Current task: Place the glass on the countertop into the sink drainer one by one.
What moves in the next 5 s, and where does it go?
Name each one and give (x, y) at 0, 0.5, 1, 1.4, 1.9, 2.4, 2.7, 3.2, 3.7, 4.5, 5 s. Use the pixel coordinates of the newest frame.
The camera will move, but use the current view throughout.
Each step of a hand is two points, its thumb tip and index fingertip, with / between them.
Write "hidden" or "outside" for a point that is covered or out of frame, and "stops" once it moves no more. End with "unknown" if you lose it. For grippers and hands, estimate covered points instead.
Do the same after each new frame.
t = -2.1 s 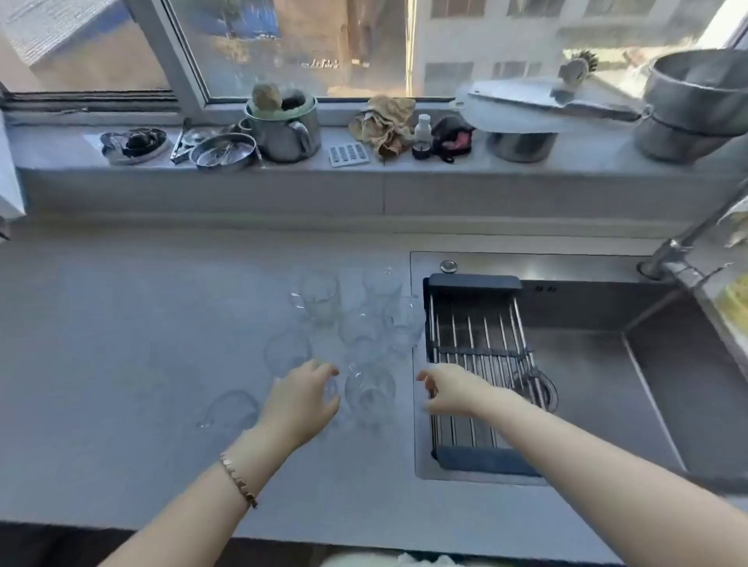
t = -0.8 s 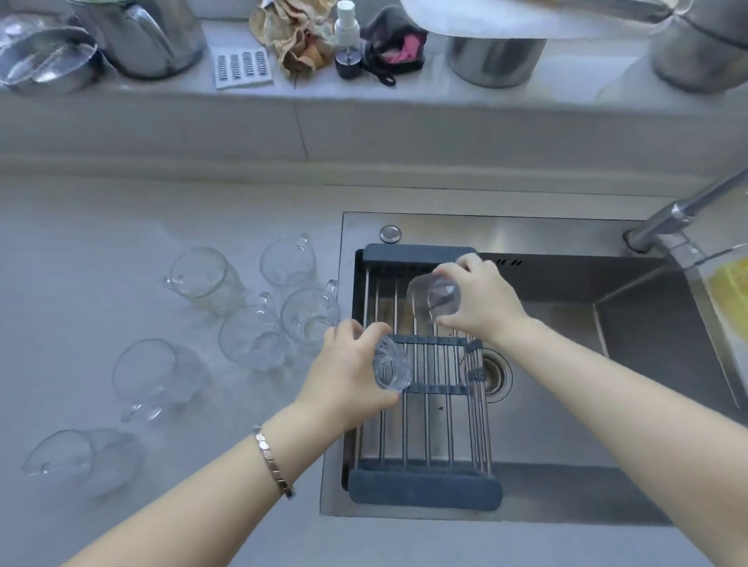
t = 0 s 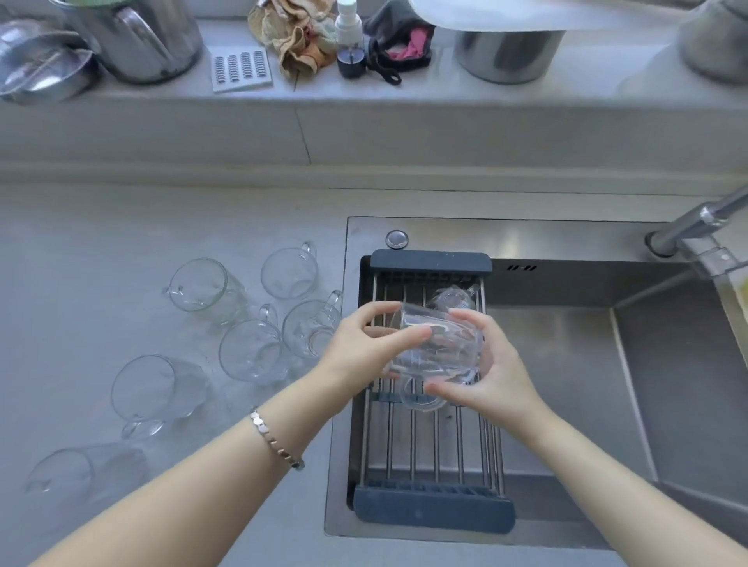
small clear glass mug: (432, 347) (383, 301) (389, 295) (401, 295) stops
small clear glass mug: (312, 330) (312, 330) (312, 330) (318, 332) (416, 389) (407, 376) (395, 352) (398, 340) stops
small clear glass mug: (255, 351) (255, 351) (255, 351) (262, 350) (282, 379) (287, 398) (272, 404) (418, 399) (458, 379) (456, 370) (454, 364)
clear glass mug with frosted base: (290, 275) (290, 275) (290, 275) (290, 275) (290, 275) (290, 275) (290, 275) (290, 275) (290, 275) (295, 279) (338, 338)
clear greenish glass mug: (206, 291) (206, 291) (206, 291) (206, 291) (206, 291) (206, 291) (206, 291) (206, 291) (206, 291) (207, 291) (225, 294)
left hand: (430, 330)/(413, 304) (305, 328)/(311, 308) (289, 343)/(273, 293) (282, 372)/(262, 303) (304, 404)/(284, 330) (306, 423)/(289, 346) (294, 425)/(277, 349) (414, 383)/(397, 359) (338, 388)/(336, 373) (212, 316)/(174, 260) (233, 317)/(203, 270)
right hand: (423, 388)/(446, 314) (396, 311)/(383, 270) (397, 310)/(392, 272) (294, 374)/(328, 311) (396, 406)/(423, 352) (382, 364)/(417, 359) (372, 349)/(414, 332) (398, 439)/(427, 363) (482, 375)/(441, 351) (276, 321)/(317, 247) (312, 353)/(340, 294)

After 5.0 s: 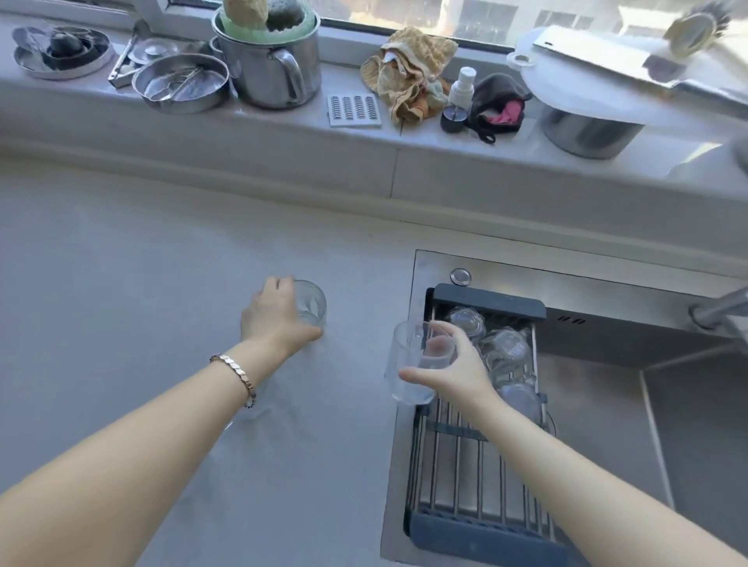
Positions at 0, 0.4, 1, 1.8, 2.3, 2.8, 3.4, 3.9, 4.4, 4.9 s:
clear glass mug with frosted base: (418, 362) (511, 486) (465, 431) (471, 433) (475, 433) (456, 424) stops
clear greenish glass mug: (303, 305) (389, 416) (373, 429) (437, 447) (554, 484) (514, 453) (515, 439) stops
large clear glass mug: (241, 388) (241, 388) (241, 388) (241, 388) (241, 388) (241, 388) (241, 388) (241, 388) (273, 405) (537, 531)
large clear glass mug: (154, 467) (154, 467) (154, 467) (154, 467) (154, 467) (154, 467) (154, 467) (171, 459) (189, 448) (379, 478)
left hand: (317, 328)/(293, 280) (410, 455)/(389, 378) (393, 460)/(370, 384) (457, 461)/(414, 392) (478, 442)/(485, 400) (435, 439)/(477, 408) (364, 419)/(369, 385) (190, 470)/(175, 425) (218, 465)/(207, 395) (408, 499)/(392, 429)
right hand: (399, 373)/(424, 321) (502, 470)/(498, 463) (442, 427)/(469, 410) (454, 519)/(477, 423) (544, 508)/(548, 444) (498, 467)/(521, 428) (453, 454)/(450, 418) (250, 422)/(287, 351) (263, 444)/(291, 385) (519, 544)/(543, 491)

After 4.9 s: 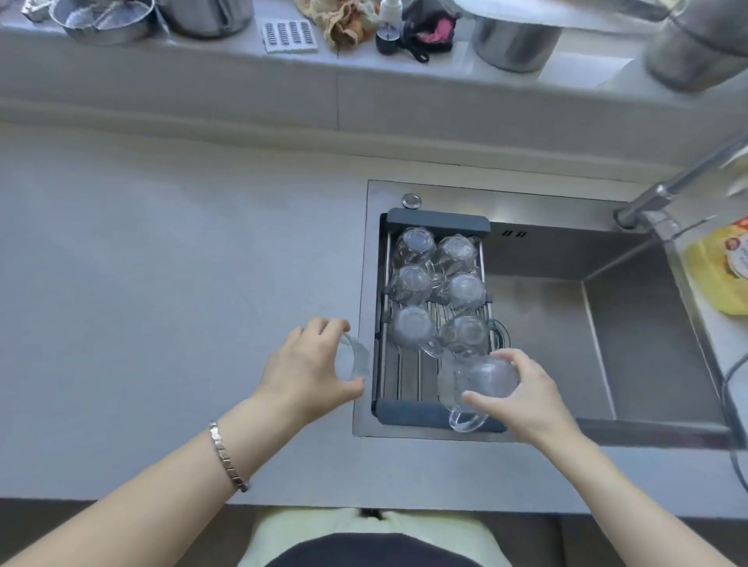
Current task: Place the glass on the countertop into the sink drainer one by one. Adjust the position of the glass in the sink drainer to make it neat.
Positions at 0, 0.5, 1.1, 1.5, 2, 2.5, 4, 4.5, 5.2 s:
large clear glass mug: (477, 382) (424, 370) (423, 372) (423, 373) (425, 373) (422, 371) stops
large clear glass mug: (341, 359) (337, 363) (446, 373) (503, 391) (480, 380) (464, 376) stops
left hand: (366, 368)/(350, 318) (359, 372)/(341, 323) (454, 357)/(434, 338) (437, 381)/(454, 353) (421, 377)/(440, 341) (423, 381)/(436, 341) (421, 257)/(417, 232) (427, 231)/(410, 217) (424, 256)/(419, 227)
right hand: (463, 396)/(483, 357) (405, 366)/(442, 354) (429, 415)/(448, 342) (494, 412)/(500, 356) (478, 416)/(470, 361) (442, 418)/(454, 359) (450, 265)/(463, 237) (451, 264)/(464, 236) (446, 257)/(460, 230)

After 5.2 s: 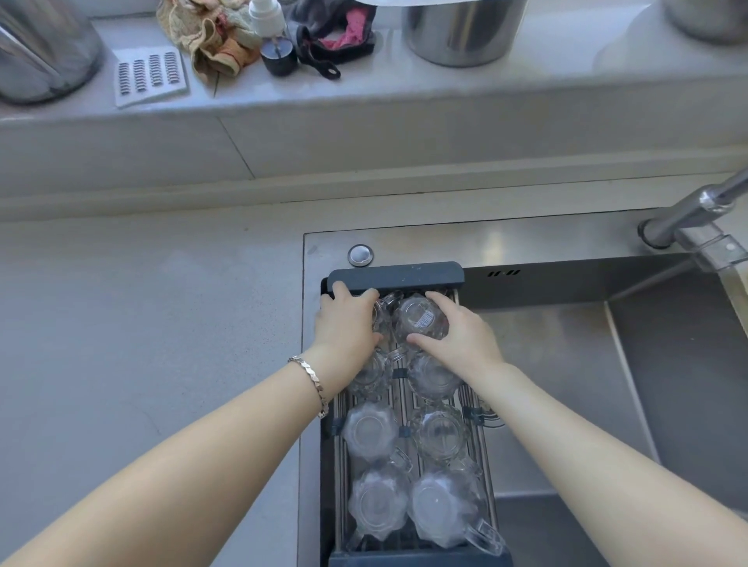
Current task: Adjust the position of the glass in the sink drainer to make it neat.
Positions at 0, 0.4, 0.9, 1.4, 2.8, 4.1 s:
clear glass mug with frosted base: (370, 430) (370, 430) (370, 430) (370, 430) (382, 426) (392, 432)
left hand: (379, 331)/(371, 291) (387, 342)/(368, 292) (383, 390)/(367, 343) (389, 379)/(355, 361) (320, 486)/(361, 441) (380, 449)/(398, 402)
right hand: (407, 333)/(426, 288) (422, 341)/(465, 292) (413, 392)/(449, 340) (399, 384)/(444, 355) (424, 459)/(449, 395) (428, 453)/(445, 395)

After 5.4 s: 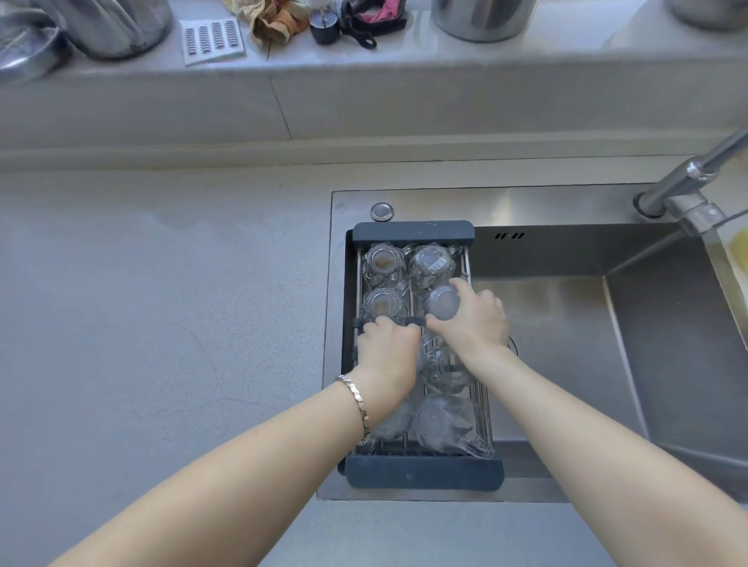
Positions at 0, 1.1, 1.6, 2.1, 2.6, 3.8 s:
large clear glass mug: (394, 420) (387, 407) (391, 399) (372, 422) stops
left hand: (393, 361)/(401, 331) (355, 394)/(370, 352) (337, 399)/(372, 361) (371, 456)/(379, 357) (379, 454)/(393, 387) (381, 460)/(383, 391)
right hand: (429, 314)/(453, 280) (366, 422)/(400, 391) (373, 416)/(404, 371) (378, 448)/(355, 387) (425, 451)/(438, 391) (451, 435)/(459, 452)

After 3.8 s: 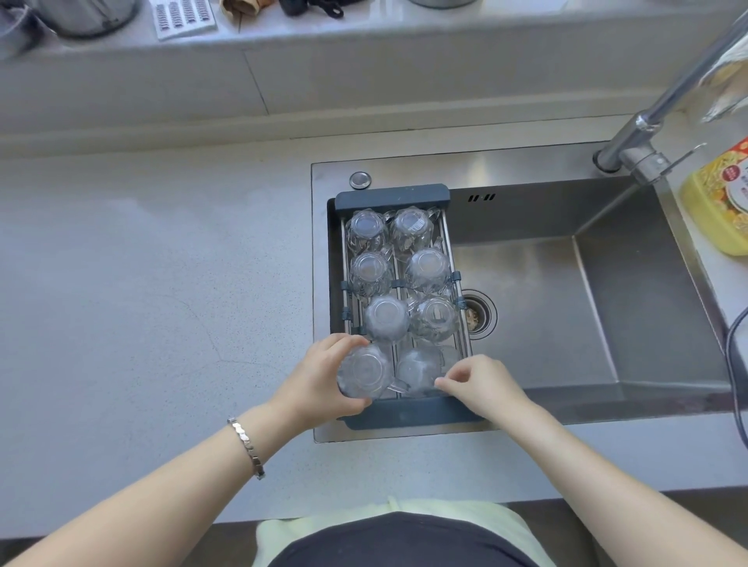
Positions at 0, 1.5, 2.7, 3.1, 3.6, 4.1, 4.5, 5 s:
large clear glass mug: (422, 368) (455, 358) (426, 369) stops
left hand: (371, 398)/(370, 339) (402, 377)/(373, 346) (400, 333)/(390, 290) (385, 333)/(379, 299) (388, 330)/(378, 288) (383, 280)/(373, 241) (374, 279)/(377, 239) (388, 332)/(386, 291)
right hand: (434, 376)/(442, 390) (460, 385)/(510, 386) (434, 319)/(442, 281) (413, 330)/(429, 290) (405, 333)/(419, 292) (403, 278)/(424, 244) (392, 278)/(419, 245) (415, 330)/(427, 284)

